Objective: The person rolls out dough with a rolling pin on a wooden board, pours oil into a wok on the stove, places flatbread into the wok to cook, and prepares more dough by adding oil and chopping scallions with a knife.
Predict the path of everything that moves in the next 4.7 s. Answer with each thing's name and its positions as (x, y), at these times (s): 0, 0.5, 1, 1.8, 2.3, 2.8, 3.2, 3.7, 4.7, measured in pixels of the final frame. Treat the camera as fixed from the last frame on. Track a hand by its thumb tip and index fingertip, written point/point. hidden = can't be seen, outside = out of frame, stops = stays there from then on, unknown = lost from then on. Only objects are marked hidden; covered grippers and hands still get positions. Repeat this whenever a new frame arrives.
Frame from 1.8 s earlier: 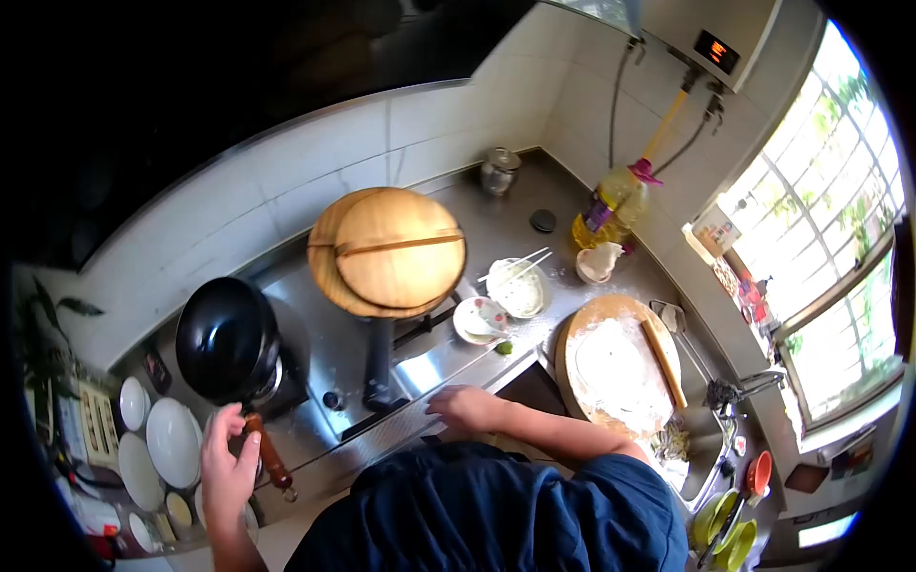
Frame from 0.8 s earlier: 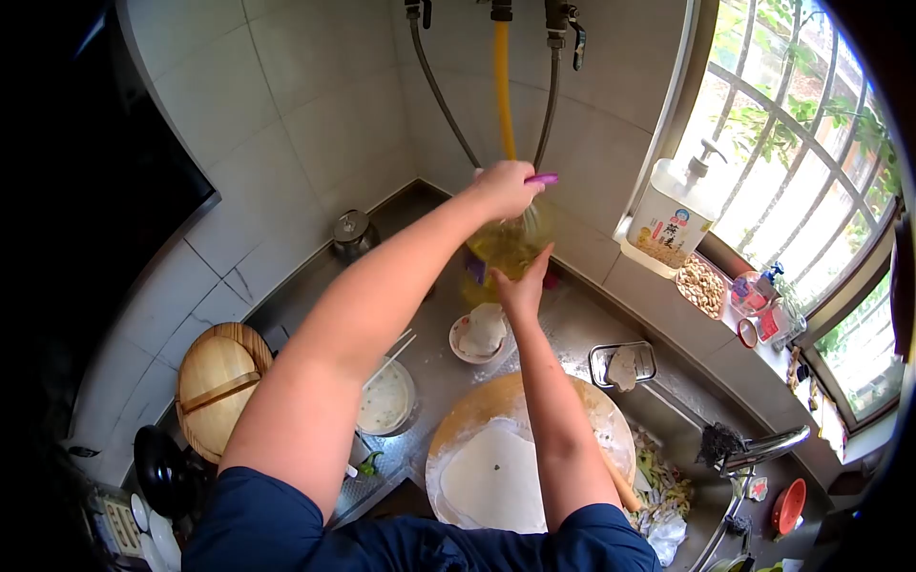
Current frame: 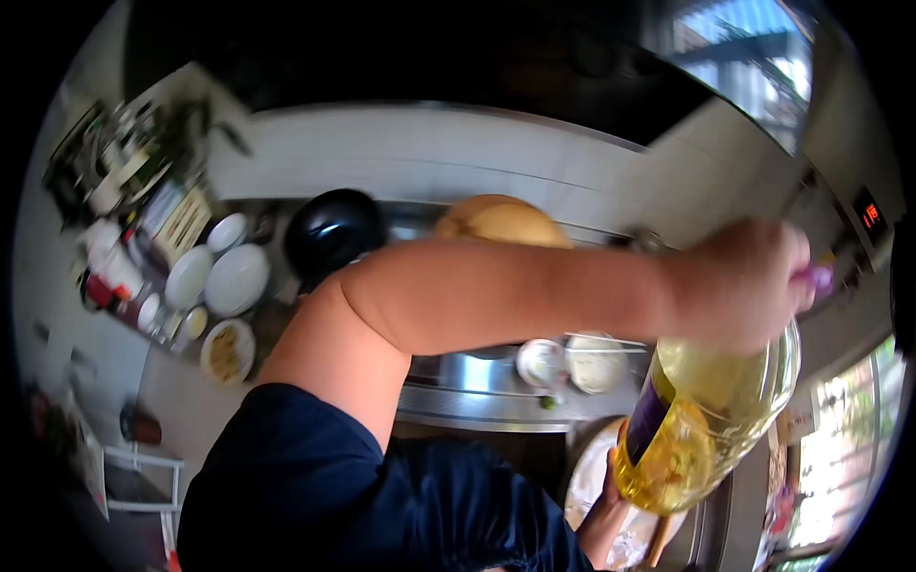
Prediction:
large cooking oil bottle: (708, 400) (336, 328) (303, 302) (304, 304) (305, 303) (303, 302) (302, 301) (298, 299) (289, 294)
left hand: (804, 301)/(780, 298) (267, 259)/(255, 247) (262, 237)/(255, 230) (279, 241)/(274, 236) (287, 239)/(284, 237) stops

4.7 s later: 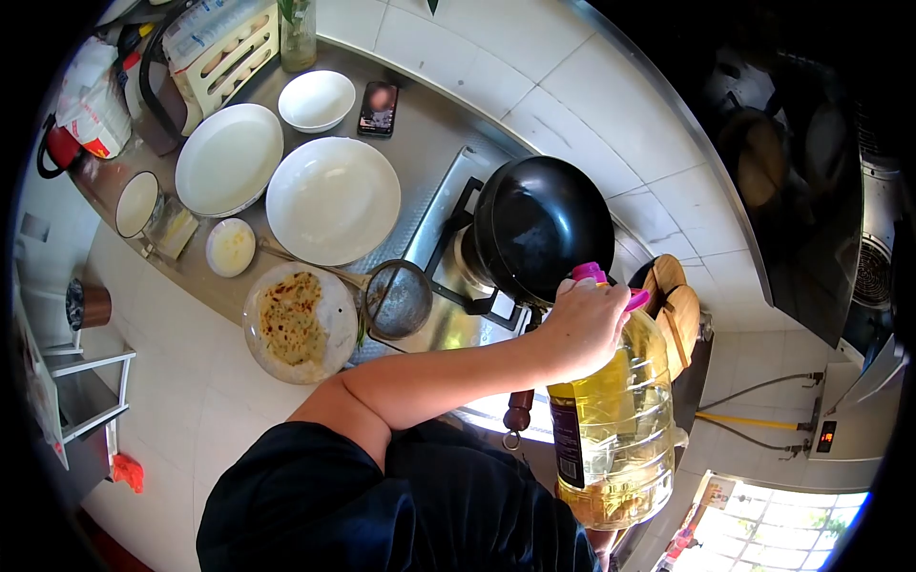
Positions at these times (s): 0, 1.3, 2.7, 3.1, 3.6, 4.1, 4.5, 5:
large cooking oil bottle: (611, 408) (614, 405) (747, 423) (717, 396) stops
black wok with wooden handle: (544, 230) (544, 230) (544, 230) (544, 230) (544, 230) (544, 230) (551, 237) (553, 276)
left hand: (621, 318)/(616, 311) (636, 319)/(632, 312) (805, 434)/(801, 434) (757, 413)/(755, 409) (729, 454)/(739, 450) (553, 454)/(565, 421) (304, 428)/(298, 397) (300, 392)/(299, 361)

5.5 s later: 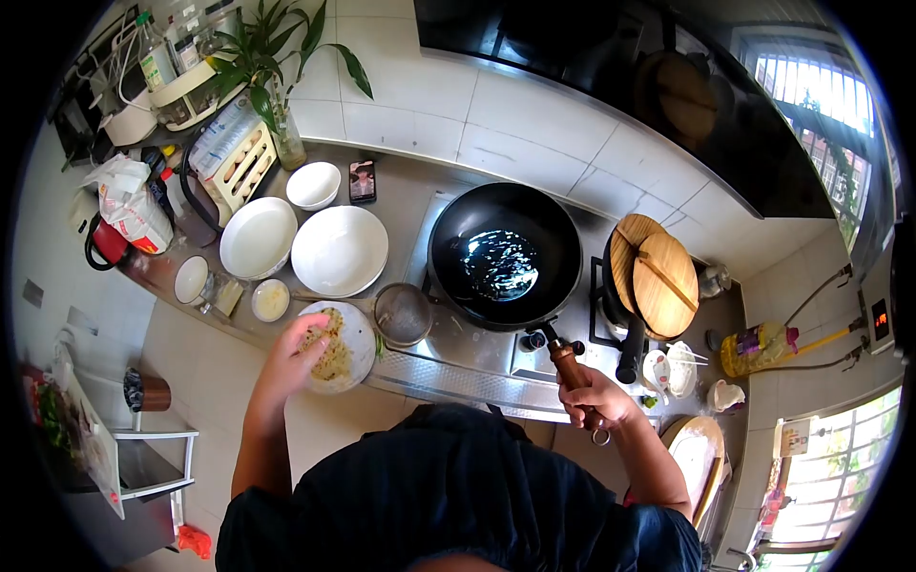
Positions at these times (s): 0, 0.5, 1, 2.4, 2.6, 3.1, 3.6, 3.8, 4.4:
black wok with wooden handle: (505, 256) (493, 258) (500, 235) stops
pair of white chopsticks: (686, 357) (686, 357) (686, 357) (686, 357) (688, 354) (723, 367) (722, 377) (723, 377) (718, 397)
left hand: (323, 342)/(328, 323) (340, 345)/(340, 327) (364, 379)/(365, 361) (679, 383)/(679, 379) (681, 348)/(680, 346) (681, 348)/(679, 338) (684, 347)/(681, 345) (689, 355)/(686, 351) (727, 390)/(727, 387)
right hand: (567, 401)/(563, 383) (559, 394)/(545, 379) (534, 347)/(530, 340) (696, 364)/(696, 348) (689, 361)/(687, 353) (726, 388)/(725, 384) (721, 395)/(721, 395) (719, 395)/(721, 396) (702, 390)/(694, 381)

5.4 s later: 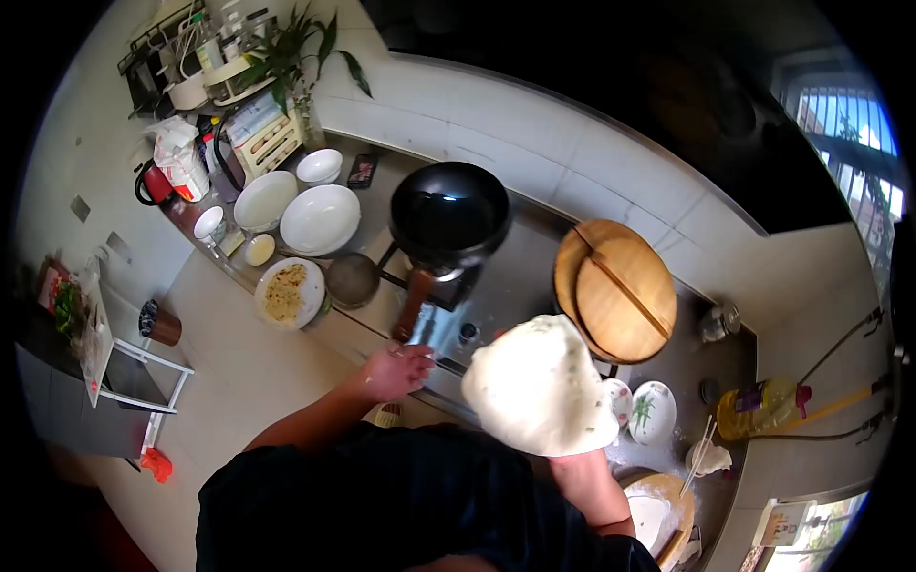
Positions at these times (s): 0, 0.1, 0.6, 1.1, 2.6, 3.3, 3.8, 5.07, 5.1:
black wok with wooden handle: (449, 216) (449, 216) (425, 217) (426, 218) (422, 217) (442, 223) stops
raw scallion flatbread: (538, 389) (476, 361) (458, 235) (448, 221) (426, 238) (445, 230) stops
small floral bowl: (617, 402) (617, 402) (617, 402) (617, 402) (617, 402) (617, 402) (617, 402) (656, 505) (656, 511)
white ceramic spoon: (614, 421) (614, 421) (614, 421) (614, 421) (614, 421) (614, 421) (614, 421) (665, 517) (664, 523)
left hand: (414, 341)/(433, 354) (402, 304)/(430, 318) (334, 294)/(338, 296) (330, 295)/(337, 296) (330, 292)/(341, 293) (367, 321)/(376, 327) (575, 492)/(579, 484) (646, 493)/(672, 481) (648, 499)/(674, 488)
right hand: (573, 340)/(531, 322) (502, 315)/(461, 297) (473, 206)/(457, 200) (447, 194)/(455, 200) (449, 238)/(434, 232) (598, 453)/(623, 438) outside (661, 543)/(673, 532) (660, 549)/(673, 537)

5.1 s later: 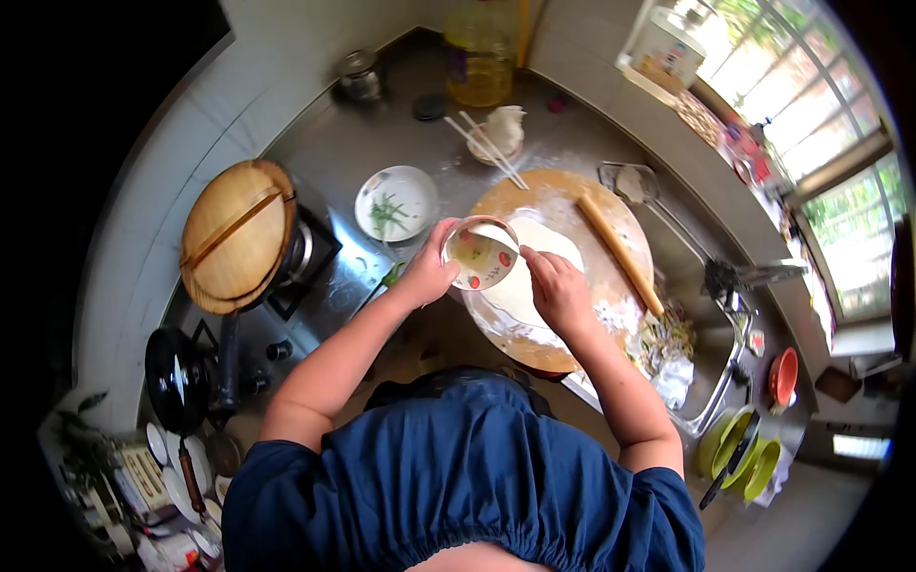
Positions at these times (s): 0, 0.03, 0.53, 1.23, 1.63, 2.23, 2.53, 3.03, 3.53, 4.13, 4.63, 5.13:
small floral bowl: (479, 253) (489, 255) (563, 250) (550, 240) (548, 236) (478, 264) (368, 292) (322, 298) stops
white ceramic spoon: (507, 245) (517, 247) (563, 272) (577, 266) (565, 268) (492, 269) (386, 292) (334, 292) stops
bunch of green scallions: (386, 214) (386, 214) (386, 214) (386, 214) (386, 214) (386, 214) (386, 214) (394, 201) (401, 187) (610, 283) (604, 298) (604, 298)
black kitchen knife: (731, 458) (731, 458) (731, 458) (731, 458) (731, 458) (731, 458) (731, 458) (731, 458) (731, 458) (731, 458) (745, 441) (739, 447)
left hand: (451, 266)/(456, 222) (461, 265)/(468, 221) (537, 256)/(556, 217) (525, 253)/(540, 214) (520, 247)/(527, 203) (466, 288)/(467, 259) (366, 320)/(370, 295) (323, 323)/(316, 302) (316, 354)/(320, 345) (531, 325)/(536, 316) (579, 263)/(587, 256) (387, 199)/(382, 196)
right hand: (535, 270)/(523, 251) (547, 272)/(534, 250) (598, 307)/(589, 285) (604, 301)/(596, 278) (594, 302)/(584, 280) (523, 284)/(517, 274) (421, 237)/(430, 231) (400, 211)/(404, 202) (407, 190)/(410, 190) (611, 291)/(615, 290) (736, 460)/(744, 459) (717, 480)/(725, 480)

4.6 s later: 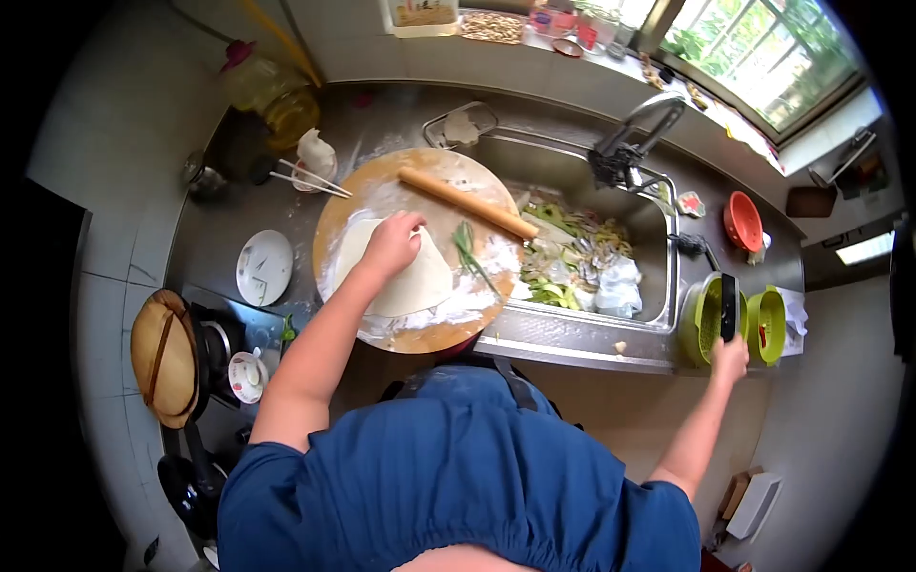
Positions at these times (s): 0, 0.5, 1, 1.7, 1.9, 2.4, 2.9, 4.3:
black kitchen knife: (728, 312) (727, 318) (737, 286) (579, 186) (477, 202) (431, 181) (482, 147) (491, 235)
wooden rolling pin: (468, 203) (468, 203) (468, 203) (468, 203) (468, 203) (416, 194) (354, 204) (348, 210)
left hand: (413, 236)/(419, 224) (253, 269)/(250, 268) (256, 274)/(251, 279) (266, 262)/(265, 260) (385, 247)/(385, 243) (401, 204)/(398, 186) (341, 233)/(328, 223) (468, 251)/(466, 241)
right hand: (722, 340)/(734, 333) (719, 365)/(729, 360) (732, 334)/(741, 326) (591, 257)/(601, 244) (522, 241)/(534, 222) (485, 204)/(485, 193) (519, 202)/(531, 197) (541, 276)/(554, 264)

